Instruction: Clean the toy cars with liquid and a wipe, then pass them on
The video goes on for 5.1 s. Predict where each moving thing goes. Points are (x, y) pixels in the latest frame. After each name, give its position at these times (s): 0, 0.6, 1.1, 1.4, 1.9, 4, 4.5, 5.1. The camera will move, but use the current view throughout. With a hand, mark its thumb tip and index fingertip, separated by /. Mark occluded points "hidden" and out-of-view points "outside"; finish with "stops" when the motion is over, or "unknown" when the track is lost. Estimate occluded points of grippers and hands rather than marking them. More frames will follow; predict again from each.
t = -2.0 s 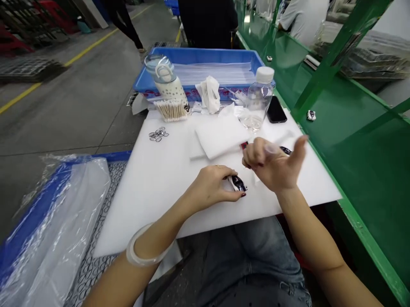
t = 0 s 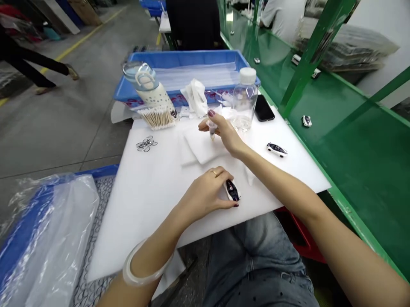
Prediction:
clear plastic syringe: (212, 127) (204, 124) stops
white wipe: (251, 173) (255, 167) (256, 168) (249, 162) (333, 137) (246, 235) (252, 227) (224, 201)
left hand: (237, 202)/(234, 182) (215, 166)/(210, 164) (217, 170)/(213, 173) (218, 172)/(214, 173) (216, 174)/(212, 173) (174, 233)/(184, 236) (243, 201)/(245, 194) (217, 207)/(220, 200)
right hand: (210, 101)/(210, 122) (254, 148)/(254, 152) (252, 149)/(253, 154) (251, 151)/(250, 153) (371, 108)/(355, 123) (238, 209)/(237, 219) (239, 194)/(244, 210) (230, 203)/(225, 205)

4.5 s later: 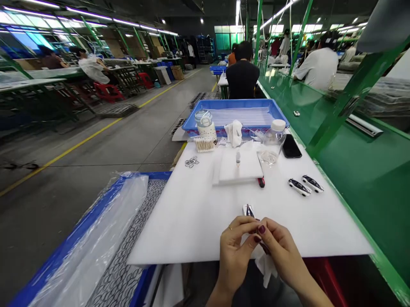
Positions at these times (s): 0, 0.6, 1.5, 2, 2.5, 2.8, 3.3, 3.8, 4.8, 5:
black and white toy car: (249, 212) (249, 212) (249, 212) (248, 215) (249, 219) (249, 219) (249, 218) (249, 220) (380, 239) (380, 239)
black and white toy car: (299, 187) (299, 187) (299, 187) (299, 187) (299, 187) (299, 187) (299, 187) (299, 187) (297, 188) (285, 183)
white wipe: (265, 263) (247, 229) (251, 227) (260, 218) (261, 219) (262, 219) (262, 219) (274, 195) stops
left hand: (259, 233)/(262, 227) (236, 232)/(239, 227) (243, 232)/(243, 226) (252, 224)/(254, 219) (247, 225)/(247, 212) (246, 222)/(247, 211) (245, 224)/(248, 211) (245, 222)/(249, 208) (234, 223)/(234, 217) (240, 226)/(237, 201)
right hand: (257, 226)/(259, 244) (248, 231)/(243, 233) (259, 229)/(254, 226) (258, 218)/(254, 216) (257, 218)/(255, 217) (256, 217)/(254, 217) (255, 219)/(255, 219) (270, 203)/(265, 198) (302, 193)/(299, 177) (285, 192)/(281, 179)

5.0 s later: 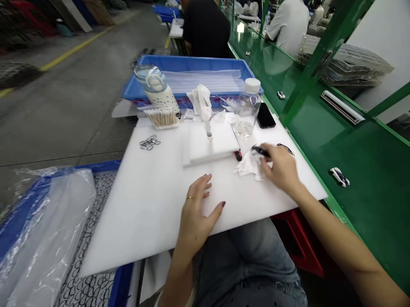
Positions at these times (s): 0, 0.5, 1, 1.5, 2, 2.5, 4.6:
clear plastic syringe: (208, 129) (207, 130) (206, 167) (245, 169) (242, 173) (243, 175) (209, 128)
black and white toy car: (261, 153) (231, 204) (229, 198) stops
white wipe: (250, 165) (250, 165) (250, 165) (250, 165) (250, 165) (250, 165) (270, 163)
left hand: (219, 201)/(212, 177) (235, 217)/(232, 194) (228, 207)/(228, 189) (226, 202)/(228, 190) (226, 202)/(227, 189) (226, 201)/(227, 189) (16, 273)/(16, 269)
right hand: (261, 161)/(257, 148) (205, 137)/(208, 134) (207, 163)/(212, 172) (259, 147)/(250, 181) (256, 152)/(248, 184) (259, 157)/(246, 187) (286, 151)/(287, 153)

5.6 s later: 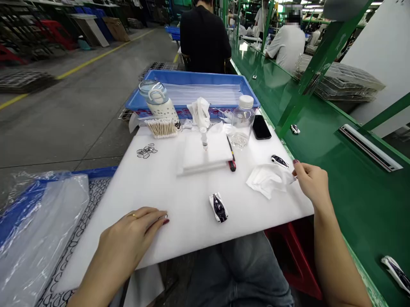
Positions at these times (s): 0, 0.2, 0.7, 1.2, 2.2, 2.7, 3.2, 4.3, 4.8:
white wipe: (269, 179) (277, 182) (269, 182) (280, 185) (300, 100) hidden hidden (201, 218) (229, 194)
clear bottle with white cap: (242, 122) (242, 122) (242, 122) (242, 122) (276, 116) hidden hidden (238, 122) (238, 122)
left hand: (162, 216)/(166, 216) (162, 220)/(165, 215) (177, 221)/(176, 213) (203, 218)/(207, 211) (184, 213)/(192, 206) (189, 211)/(197, 206) (196, 209)/(203, 205) (194, 215)/(197, 211) (205, 216)/(206, 211)
right hand: (297, 164)/(294, 177) (305, 159)/(301, 166) (282, 169)/(283, 174) (288, 168)/(295, 178) (290, 102)/(294, 96) unknown

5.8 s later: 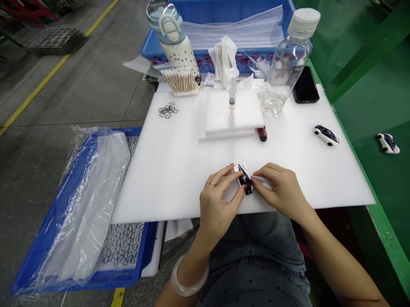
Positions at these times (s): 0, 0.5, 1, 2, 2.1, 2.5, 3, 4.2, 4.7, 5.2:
clear plastic syringe: (233, 93) (233, 93) (233, 93) (233, 93) (233, 93) (233, 93) (233, 93) (245, 77) (288, 165) (278, 169)
black and white toy car: (244, 179) (245, 183) (246, 183) (247, 181) (246, 181) (246, 184) (405, 184) (404, 225) stops
black and white toy car: (388, 142) (388, 142) (388, 142) (388, 142) (388, 142) (388, 142) (388, 142) (250, 188) (248, 184) (247, 184)
white wipe: (258, 179) (260, 177) (247, 187) (299, 164) (299, 164) (299, 164) (299, 164) (299, 164) hidden hidden
left hand: (244, 184)/(244, 171) (247, 194)/(256, 169) (240, 185)/(246, 172) (240, 181)/(246, 171) (238, 181)/(247, 172) (238, 185)/(245, 173) (242, 189)/(247, 174) (251, 198)/(250, 176) (246, 193)/(248, 178) (246, 191)/(247, 178)
right hand: (254, 179)/(251, 181) (266, 180)/(258, 178) (254, 194)/(249, 188) (261, 180)/(264, 172) (253, 188)/(254, 180) (251, 191)/(244, 169) (393, 180)/(407, 172) (232, 98)/(230, 106) (361, 144)/(283, 187) (342, 138)/(281, 185)

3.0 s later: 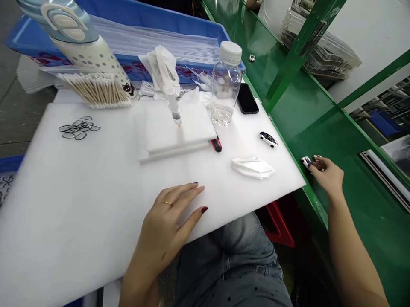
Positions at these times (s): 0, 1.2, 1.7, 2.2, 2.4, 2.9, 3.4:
clear plastic syringe: (174, 107) (183, 92) (231, 177) (225, 182) (225, 183) (226, 193) (177, 97)
black and white toy car: (318, 165) (316, 197) stops
black and white toy car: (306, 162) (208, 207) (203, 202) (202, 202) (201, 203) (202, 203) (205, 214)
left hand: (203, 205)/(206, 188) (215, 211)/(209, 189) (207, 208)/(207, 193) (207, 207)/(206, 192) (207, 207)/(207, 193) (207, 206)/(207, 194) (208, 218)/(210, 196)
right hand: (312, 164)/(318, 156) (173, 113)/(174, 120) (272, 153)/(235, 196) (262, 150)/(233, 194) (264, 151)/(234, 195) (267, 165)/(231, 203) (190, 65)/(179, 98)

